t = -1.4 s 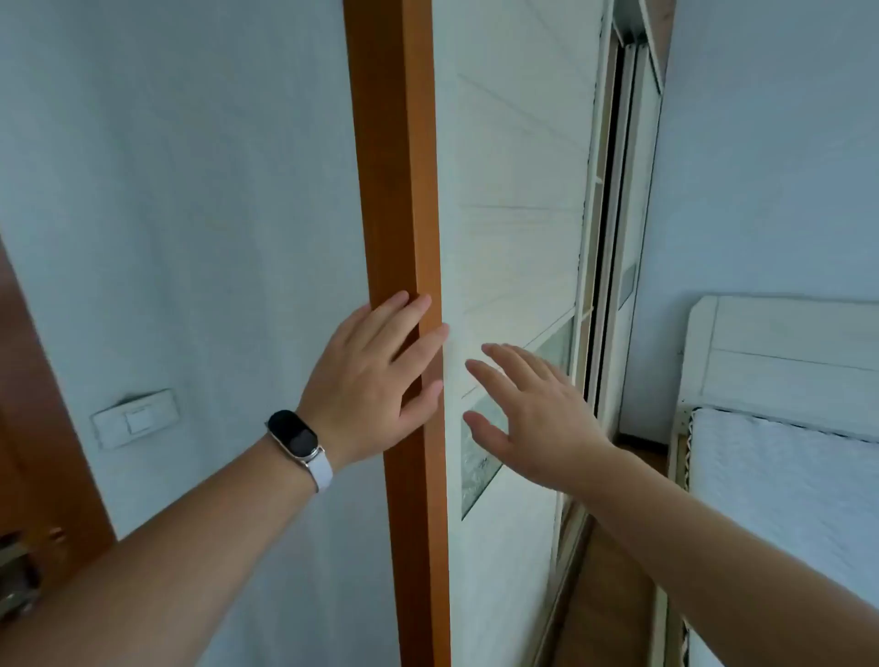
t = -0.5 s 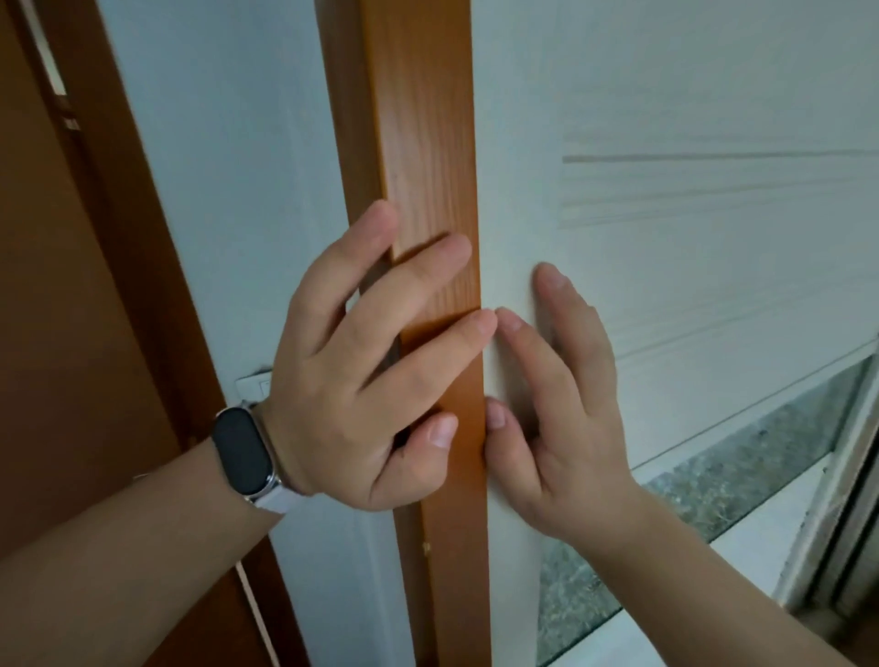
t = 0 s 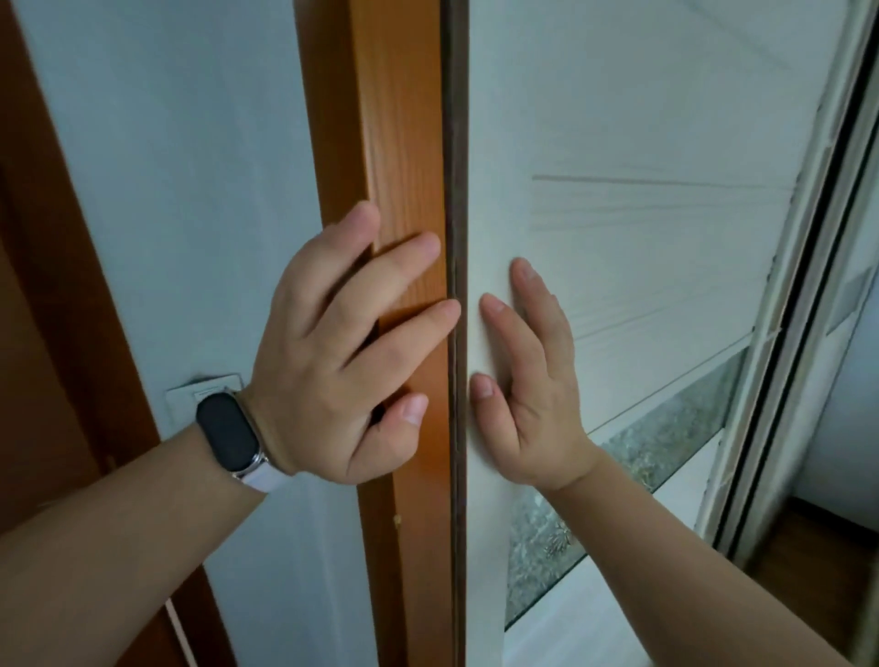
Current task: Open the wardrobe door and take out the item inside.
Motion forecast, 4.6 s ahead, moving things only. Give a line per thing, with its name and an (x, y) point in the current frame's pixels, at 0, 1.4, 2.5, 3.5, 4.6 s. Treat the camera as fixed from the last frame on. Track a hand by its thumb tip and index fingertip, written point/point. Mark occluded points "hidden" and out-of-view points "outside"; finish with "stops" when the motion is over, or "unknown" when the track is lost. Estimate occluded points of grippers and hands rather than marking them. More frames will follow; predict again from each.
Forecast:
white sliding wardrobe door: (625, 296) (754, 234) (771, 254) (793, 257) (692, 530)
left hand: (427, 362)/(451, 278) (663, 251)/(670, 184) (748, 247)/(735, 194) (782, 243)/(766, 201) (599, 395)/(591, 373)
right hand: (483, 357)/(493, 288) (638, 320)/(673, 269) (698, 320)/(725, 279) (755, 295)/(770, 265) (660, 390)/(657, 368)

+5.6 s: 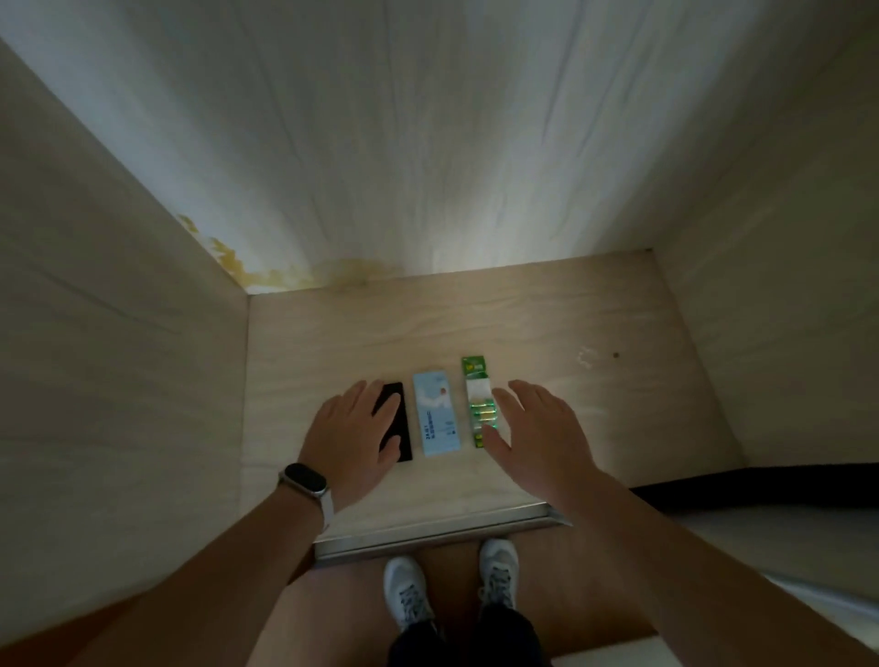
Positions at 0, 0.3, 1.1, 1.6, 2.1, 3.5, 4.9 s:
black tool case sleeve: (393, 421) (393, 421) (391, 419) (392, 416) (388, 421) (370, 439) (379, 446)
green battery pack: (481, 400) (481, 400) (474, 390) (469, 391) (471, 402) (429, 396) (418, 408)
left hand: (387, 446)/(382, 407) (386, 455)/(379, 424) (411, 429)/(375, 416) (402, 425)/(382, 418) (397, 430)/(377, 422) (378, 450)/(360, 438) (389, 454)/(369, 446)
right hand: (490, 430)/(501, 403) (483, 432)/(493, 415) (463, 416)/(493, 405) (458, 419)/(485, 405) (466, 425)/(473, 414) (414, 433)/(448, 425) (426, 441)/(442, 428)

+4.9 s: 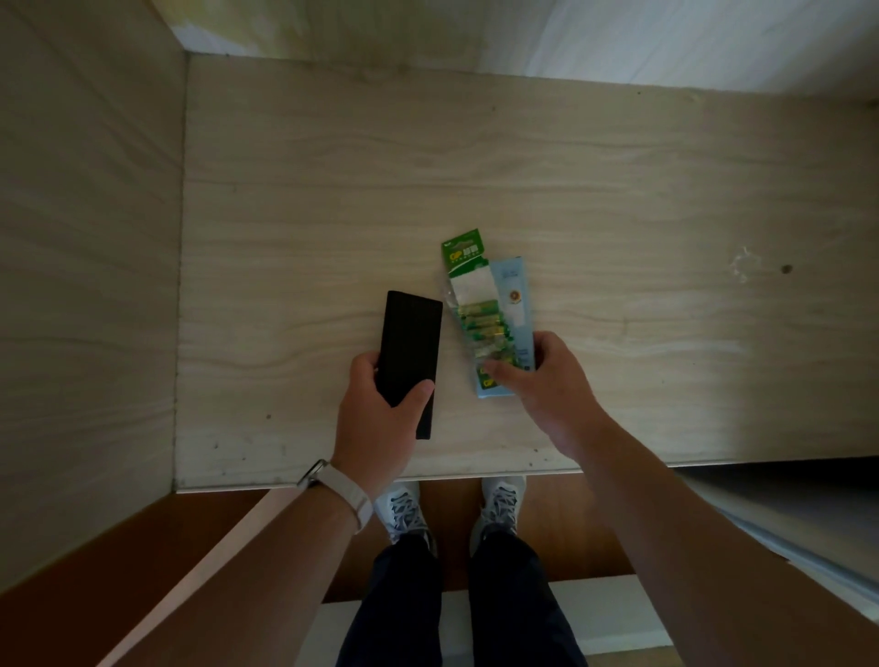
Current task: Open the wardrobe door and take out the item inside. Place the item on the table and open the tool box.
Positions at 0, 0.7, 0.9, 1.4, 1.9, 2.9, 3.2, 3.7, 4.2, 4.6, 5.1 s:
black tool case sleeve: (409, 362) (354, 430) outside hidden hidden hidden hidden hidden hidden hidden hidden
light blue box: (508, 325) (595, 319) (731, 376) hidden hidden hidden hidden hidden hidden hidden hidden
green battery pack: (478, 308) (541, 308) (685, 411) hidden hidden hidden hidden hidden hidden hidden hidden
left hand: (425, 377)/(393, 358) (402, 443)/(319, 424) outside unknown
right hand: (484, 363)/(508, 344) (570, 416)/(615, 372) (730, 611)/(789, 492) unknown

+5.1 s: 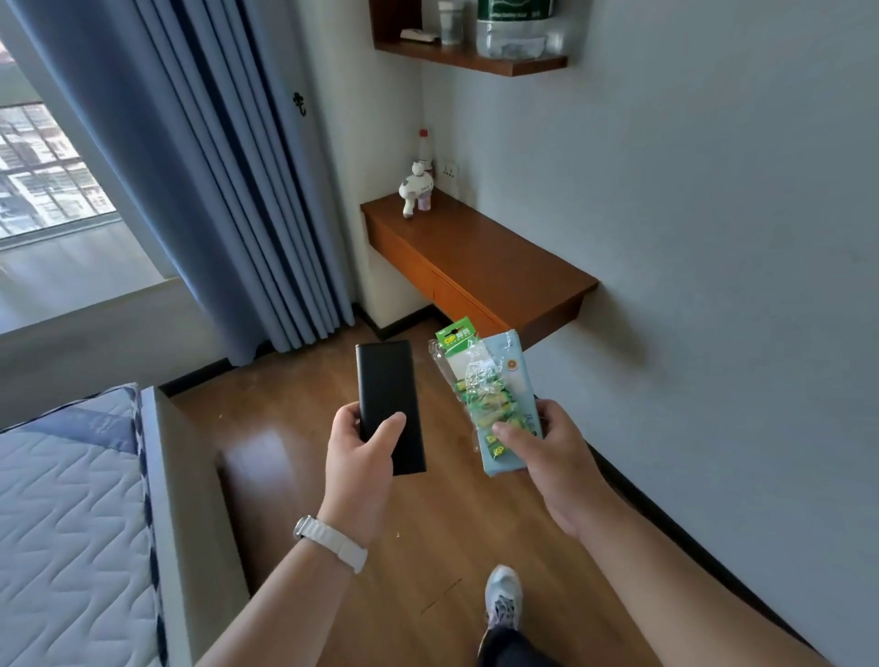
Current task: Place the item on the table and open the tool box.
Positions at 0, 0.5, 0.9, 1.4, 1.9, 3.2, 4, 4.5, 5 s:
black tool case sleeve: (390, 406) (399, 273) (402, 236) (378, 191) (384, 189) (445, 223) (445, 227) (439, 222) (433, 213)
light blue box: (511, 399) (488, 263) (476, 234) (439, 198) (430, 193) (486, 244) stops
green battery pack: (482, 386) (477, 233) (463, 204) (416, 171) (409, 170) (477, 228) (481, 232) (463, 224) (461, 224)
left hand: (397, 414)/(382, 407) (404, 279)/(395, 275) (398, 231)/(399, 238) (374, 186)/(374, 192) (380, 184)/(379, 191) (445, 218)/(444, 222) (445, 222)/(445, 226) (439, 217)/(439, 221) (434, 209)/(434, 213)
right hand: (492, 427)/(506, 410) (477, 275)/(486, 273) (466, 242)/(473, 243) (427, 200)/(440, 205) (419, 196)/(430, 202) (473, 247)/(483, 254) (469, 253)/(489, 260) (453, 245)/(468, 250) (448, 245)/(463, 252)

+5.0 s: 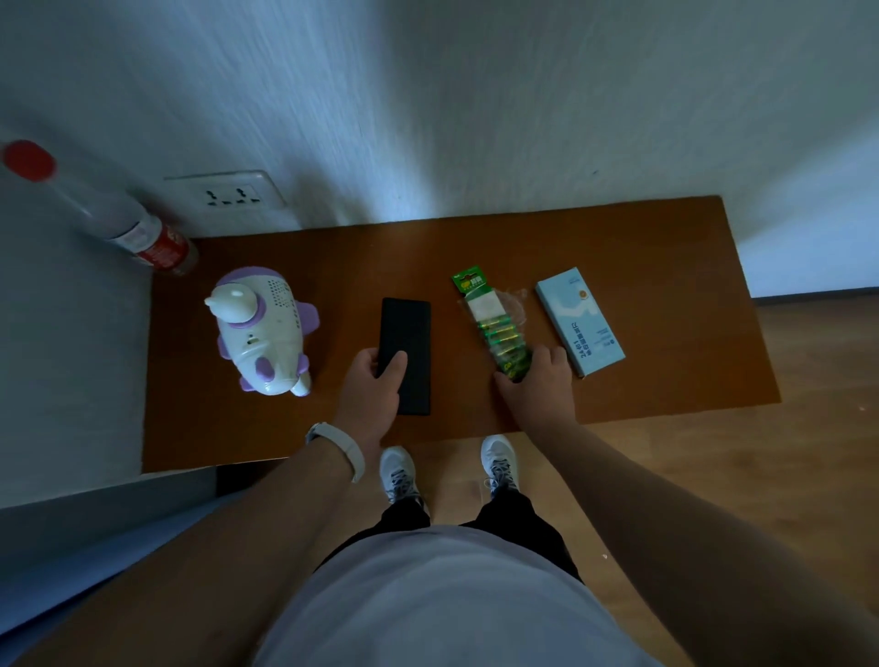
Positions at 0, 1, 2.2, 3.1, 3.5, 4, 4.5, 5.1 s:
black tool case sleeve: (405, 355) (476, 284) (533, 291) (546, 266) (534, 276) (585, 283) (646, 295) (694, 302)
black screwdriver bit tray: hidden hidden (513, 172) (457, 186) (436, 202) (487, 204) (511, 206) (497, 250)
green battery pack: (493, 323) hidden (539, 351) stops
left hand: (401, 347)/(396, 349) (447, 251)/(471, 273) (503, 230)/(524, 265) (468, 214)/(463, 200) (433, 216)/(445, 210) (475, 208)/(480, 203) (468, 162)/(481, 167) (467, 207)/(469, 216)
right hand: (497, 373)/(529, 354) (482, 264)/(470, 306) (533, 246)/(512, 261) (592, 277)/(588, 301) (579, 289)/(575, 309) (630, 290)/(622, 307) (688, 308)/(673, 326) (713, 318)/(718, 334)

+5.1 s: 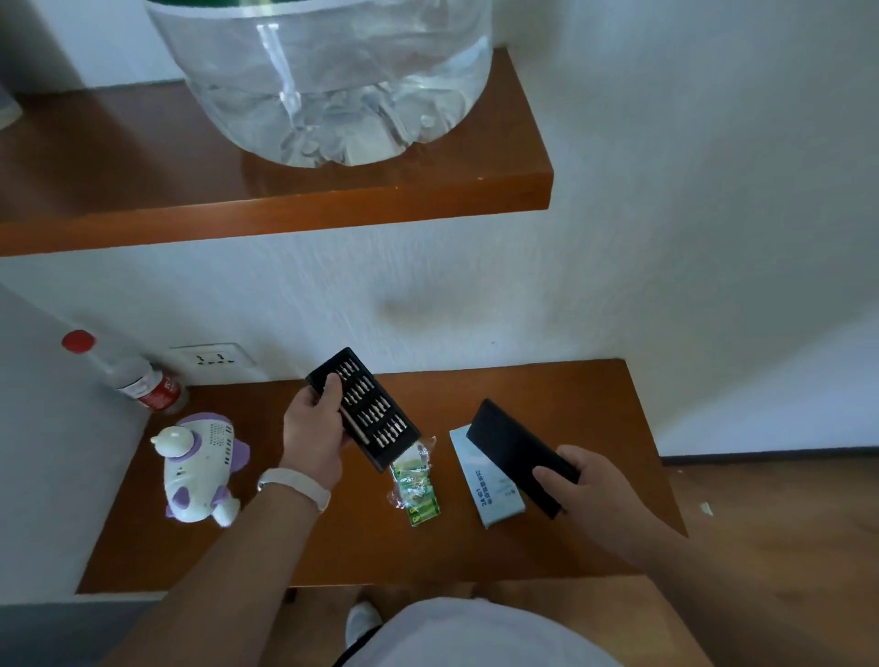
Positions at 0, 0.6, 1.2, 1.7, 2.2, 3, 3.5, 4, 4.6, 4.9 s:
black tool case sleeve: (522, 457) (558, 452) (547, 459) (532, 462) stops
black screwdriver bit tray: (364, 407) (409, 450) (407, 463) (346, 473) (184, 500) (88, 558) (113, 555) (157, 557) (158, 548) (161, 540)
left hand: (335, 376)/(345, 381) (388, 418)/(394, 423) (386, 427)/(394, 433) (323, 419)/(341, 425) (181, 497)/(191, 442) (87, 554)/(98, 492) (120, 548)/(125, 492) (159, 551)/(175, 493) (162, 538)/(172, 486) (161, 530)/(177, 486)
right hand: (535, 472)/(543, 487) (571, 477)/(570, 462) (543, 485)/(550, 470) (342, 464)/(345, 425) (187, 495)/(174, 464) (60, 554)/(94, 517) (85, 549)/(124, 522) (125, 551)/(165, 542) (144, 529)/(173, 524) (148, 516)/(170, 510)

